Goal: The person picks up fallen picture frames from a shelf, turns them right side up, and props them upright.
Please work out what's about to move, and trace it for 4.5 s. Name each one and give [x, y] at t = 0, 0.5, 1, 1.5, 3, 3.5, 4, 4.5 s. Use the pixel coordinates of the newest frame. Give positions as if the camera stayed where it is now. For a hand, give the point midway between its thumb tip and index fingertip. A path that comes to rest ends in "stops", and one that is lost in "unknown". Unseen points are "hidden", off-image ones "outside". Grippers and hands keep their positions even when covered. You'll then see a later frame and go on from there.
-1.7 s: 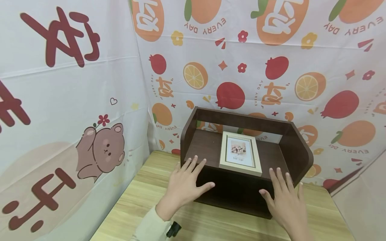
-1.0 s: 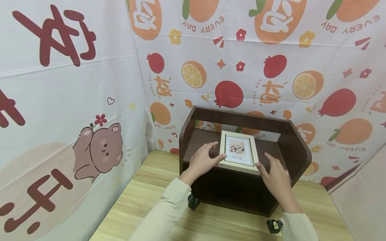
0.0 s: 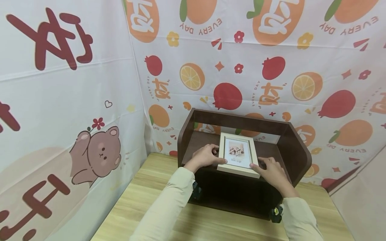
cream wooden picture frame: [238, 154] [238, 153] [239, 151] [238, 151] [243, 140] [244, 140] [246, 143] [247, 145]
left hand: [213, 155] [214, 155] [213, 153] [212, 153] [214, 147] [213, 148] [213, 150] [213, 151]
right hand: [245, 162] [244, 162] [245, 160] [247, 160] [252, 153] [253, 153] [254, 157] [257, 156]

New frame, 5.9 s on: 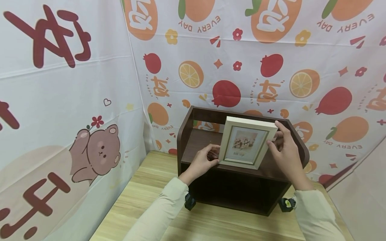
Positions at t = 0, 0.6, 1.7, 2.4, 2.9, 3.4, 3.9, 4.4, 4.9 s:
left hand: [211, 155] [212, 156] [218, 161] [217, 160] [215, 159] [215, 155] stops
right hand: [263, 132] [261, 127] [262, 125] [242, 126] [231, 128] [229, 127] [228, 129] [227, 125] [228, 124]

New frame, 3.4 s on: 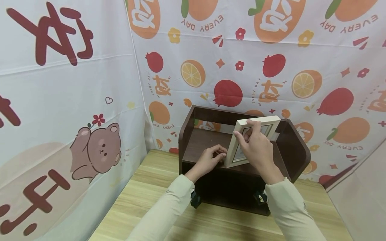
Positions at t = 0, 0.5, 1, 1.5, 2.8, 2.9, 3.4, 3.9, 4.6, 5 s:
left hand: [217, 155] [218, 152] [218, 151] [218, 153] [219, 153] [219, 154] [219, 155] [221, 156] [223, 158] [225, 160]
right hand: [231, 127] [230, 128] [229, 125] [230, 123] [234, 126] [234, 126] [234, 126] [236, 126] [237, 128] [239, 128]

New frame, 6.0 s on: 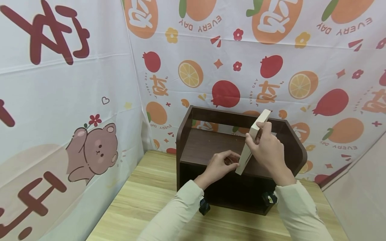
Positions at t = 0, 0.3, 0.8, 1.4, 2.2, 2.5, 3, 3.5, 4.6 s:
left hand: [231, 162] [233, 163] [234, 163] [237, 163] [240, 162] [242, 162] [244, 162] [243, 162] [232, 160]
right hand: [244, 130] [246, 131] [248, 131] [250, 131] [254, 131] [255, 131] [258, 130] [257, 131] [255, 130]

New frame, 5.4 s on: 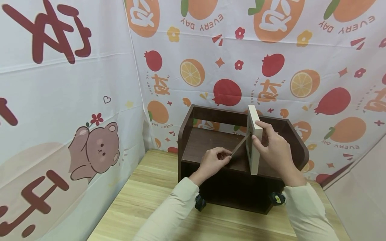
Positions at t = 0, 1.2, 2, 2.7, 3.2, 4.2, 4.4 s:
left hand: [222, 157] [219, 156] [219, 153] stops
right hand: [246, 130] [238, 129] [236, 127] [235, 125] stops

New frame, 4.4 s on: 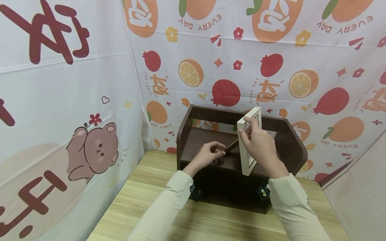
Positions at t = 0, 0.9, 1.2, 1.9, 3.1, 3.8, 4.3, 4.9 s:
left hand: [217, 151] [231, 162] [231, 163] [232, 162] [230, 160] [226, 158] [223, 156] [219, 155]

